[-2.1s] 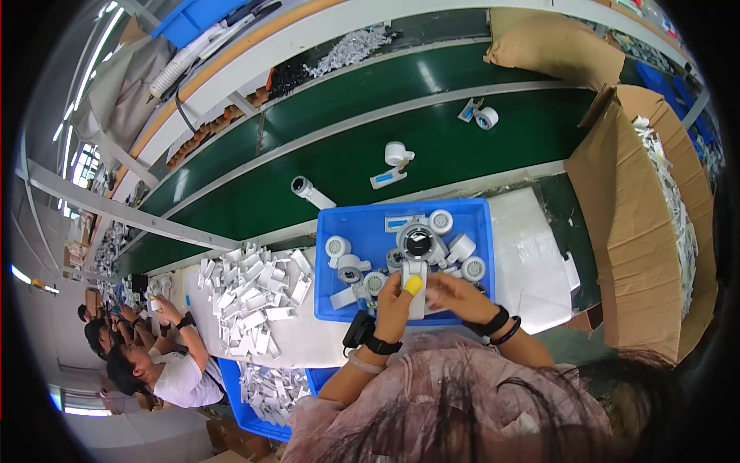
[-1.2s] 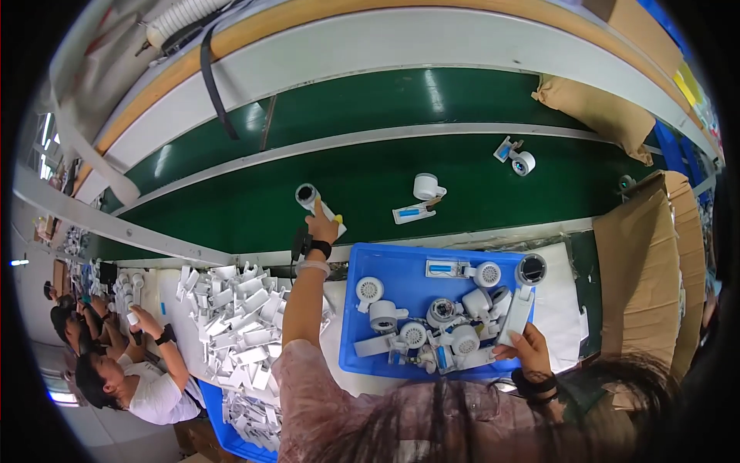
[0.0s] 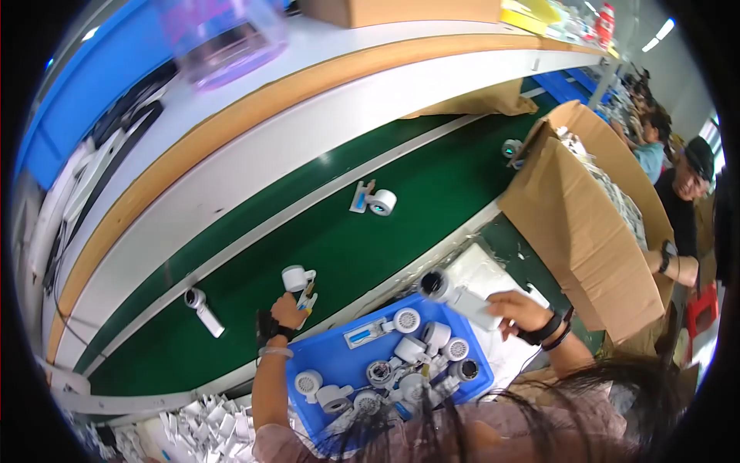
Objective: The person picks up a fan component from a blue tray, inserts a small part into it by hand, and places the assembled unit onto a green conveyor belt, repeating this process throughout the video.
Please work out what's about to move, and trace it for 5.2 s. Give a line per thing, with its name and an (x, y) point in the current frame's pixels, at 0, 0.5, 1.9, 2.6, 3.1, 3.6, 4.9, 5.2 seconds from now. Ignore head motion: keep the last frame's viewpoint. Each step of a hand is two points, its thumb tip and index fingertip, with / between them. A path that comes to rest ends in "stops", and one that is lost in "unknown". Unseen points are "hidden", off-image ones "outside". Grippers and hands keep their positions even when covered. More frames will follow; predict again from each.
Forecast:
white handheld fan with closed handle: (458, 299) (393, 181) (356, 141) stops
white fan with open handle and blue battery: (301, 291) (297, 289) (409, 364) (434, 395) (436, 405) (439, 405) (452, 405) (453, 405)
left hand: (306, 314)/(289, 301) (309, 315)/(290, 304) (398, 372)/(410, 358) (438, 400)/(433, 382) (431, 408)/(432, 390) (438, 412)/(433, 391) (454, 419)/(446, 393) (459, 415)/(447, 393)
right hand: (490, 309)/(486, 316) (405, 182)/(408, 193) (447, 358)/(434, 368) (455, 387)/(457, 381) (465, 410)/(465, 408) (465, 400)/(469, 400) stops

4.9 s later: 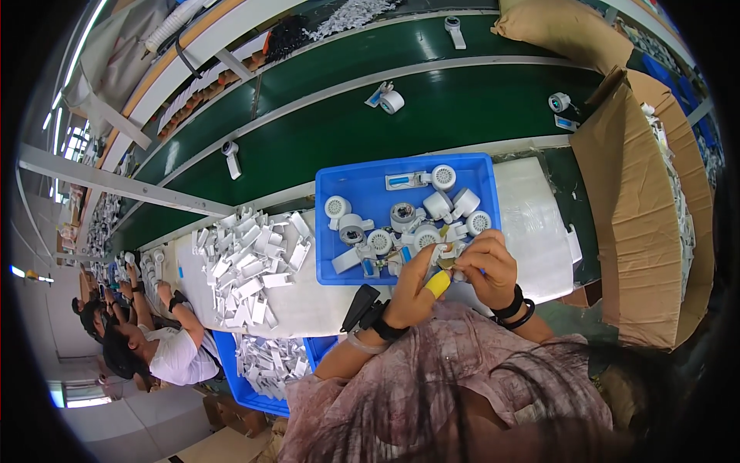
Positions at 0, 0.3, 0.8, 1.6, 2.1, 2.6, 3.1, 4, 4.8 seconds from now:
left hand: (442, 279)/(448, 250) (449, 276)/(449, 249) (446, 275)/(449, 249) (456, 273)/(455, 252) (455, 279)/(459, 256) (450, 280)/(455, 262) (449, 271)/(456, 260) (453, 277)/(447, 245) (453, 280)/(443, 243)

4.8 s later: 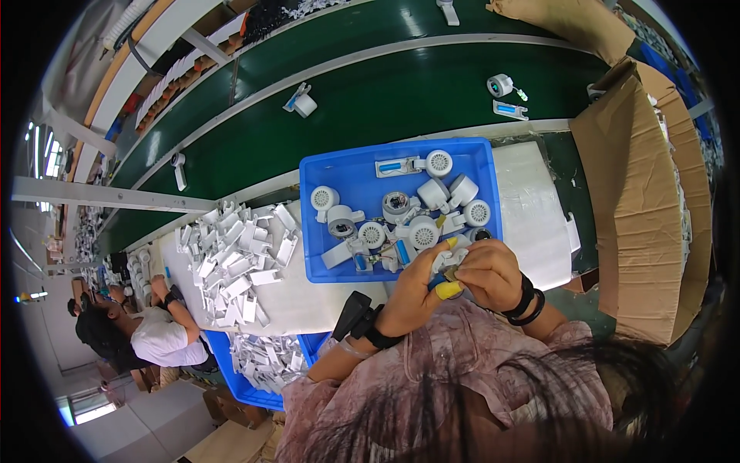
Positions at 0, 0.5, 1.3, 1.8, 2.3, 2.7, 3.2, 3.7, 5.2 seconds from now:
white fan with open handle and blue battery: (450, 262) (454, 260) (456, 264) (455, 261) (447, 246) (448, 247) (437, 266) (408, 285) (240, 181)
left hand: (456, 282)/(444, 241) (457, 280)/(448, 241) (457, 279)/(457, 248) (453, 277)/(453, 251) (438, 258)/(439, 231) (397, 256)/(420, 242) (423, 266)/(420, 251) (412, 274)/(411, 258) (270, 196)/(276, 188)
right hand: (461, 279)/(461, 273) (463, 276)/(464, 272) (467, 277)/(464, 275) (460, 274)/(460, 271) (452, 225)/(441, 207) (449, 241)/(455, 212) (451, 242)/(449, 221) (434, 245)/(433, 235) (269, 173)/(255, 146)

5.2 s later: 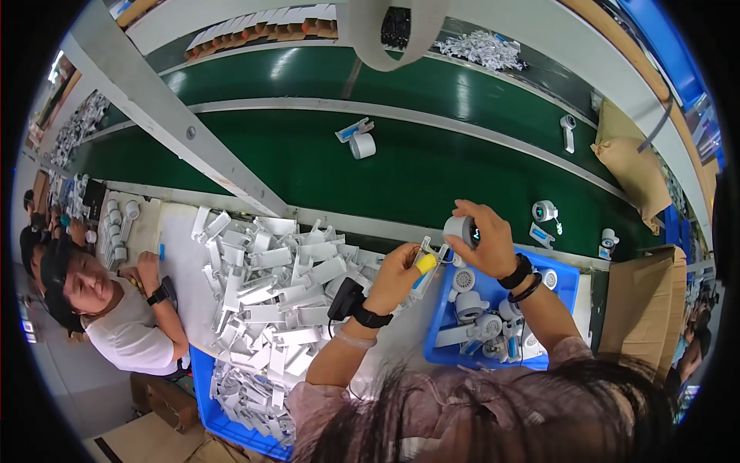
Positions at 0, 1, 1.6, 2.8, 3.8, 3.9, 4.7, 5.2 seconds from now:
white fan with open handle and blue battery: (446, 243) (450, 171) (434, 188) stops
white fan with open handle and blue battery: (358, 139) (349, 136) (421, 175) (511, 332) (500, 348) (500, 348) (507, 355) (510, 358)
left hand: (430, 260)/(432, 252) (371, 149)/(349, 130) (426, 198)/(405, 166) (502, 364)/(515, 334) (512, 361)/(517, 344) (512, 361)/(517, 345) (512, 388)/(519, 357) (515, 390)/(523, 361)
right hand: (451, 239)/(459, 203) (466, 175)/(464, 172) (458, 183)/(439, 201) (532, 368)/(527, 372) (537, 369)/(544, 363) (536, 369)/(543, 364) (528, 380)/(537, 381) (528, 382)/(537, 382)

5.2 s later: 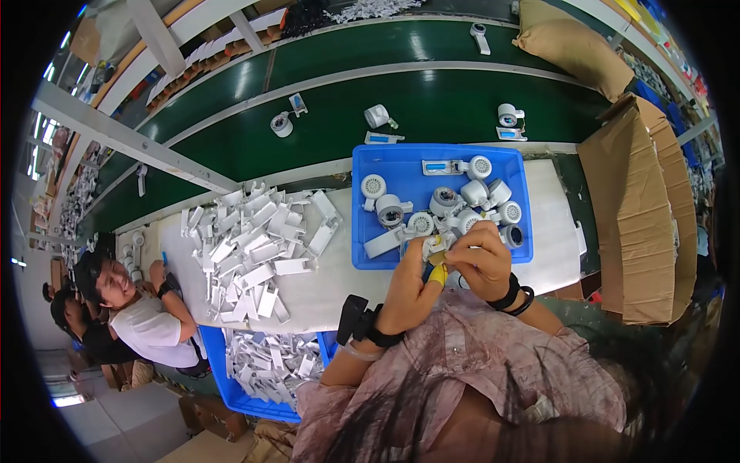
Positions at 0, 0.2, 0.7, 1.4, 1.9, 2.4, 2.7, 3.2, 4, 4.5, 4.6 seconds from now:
white fan with open handle and blue battery: (439, 249) (436, 251) (435, 251) (448, 241) (449, 242) (446, 242) (447, 238) (441, 229) (393, 109) (337, 109) (337, 109)
white fan with open handle and blue battery: (379, 125) (379, 125) (379, 125) (379, 125) (379, 125) (379, 125) (379, 125) (379, 125) (316, 141) (305, 136) (312, 135)
left hand: (436, 275)/(434, 239) (435, 275)/(436, 243) (433, 268)/(434, 242) (438, 261)/(438, 242) (423, 260)/(421, 252) (423, 259)/(421, 252) (425, 259)/(423, 250) (420, 254)/(420, 246) (329, 170)/(313, 153) (308, 139)/(316, 143) (308, 136)/(323, 142)
right hand: (448, 263)/(448, 256) (448, 262)/(448, 255) (447, 260)/(446, 254) (451, 236)/(442, 225) (448, 239)/(449, 226) unknown

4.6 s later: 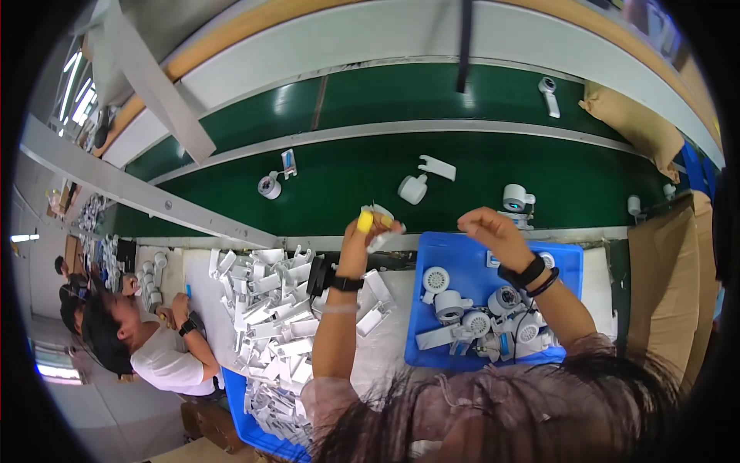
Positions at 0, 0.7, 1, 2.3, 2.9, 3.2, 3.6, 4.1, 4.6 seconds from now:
white fan with open handle and blue battery: (382, 227) (494, 400) (526, 401) (564, 433) (569, 435) (573, 434) (566, 434) (565, 432) (565, 418)
left hand: (372, 218)/(388, 223) (457, 340)/(478, 341) (484, 360)/(488, 341) (510, 391)/(526, 363) (510, 396)/(524, 371) (512, 398)/(524, 372) (514, 395)/(522, 370) (513, 387)/(519, 371) (509, 386)/(508, 369)
right hand: (470, 229)/(463, 221) (497, 365)/(494, 362) (514, 372)/(510, 370) (530, 390)/(537, 389) (528, 392)/(537, 392) (530, 391)/(538, 391) (529, 390)/(536, 390) (527, 390)/(538, 379) (529, 373)/(539, 352)

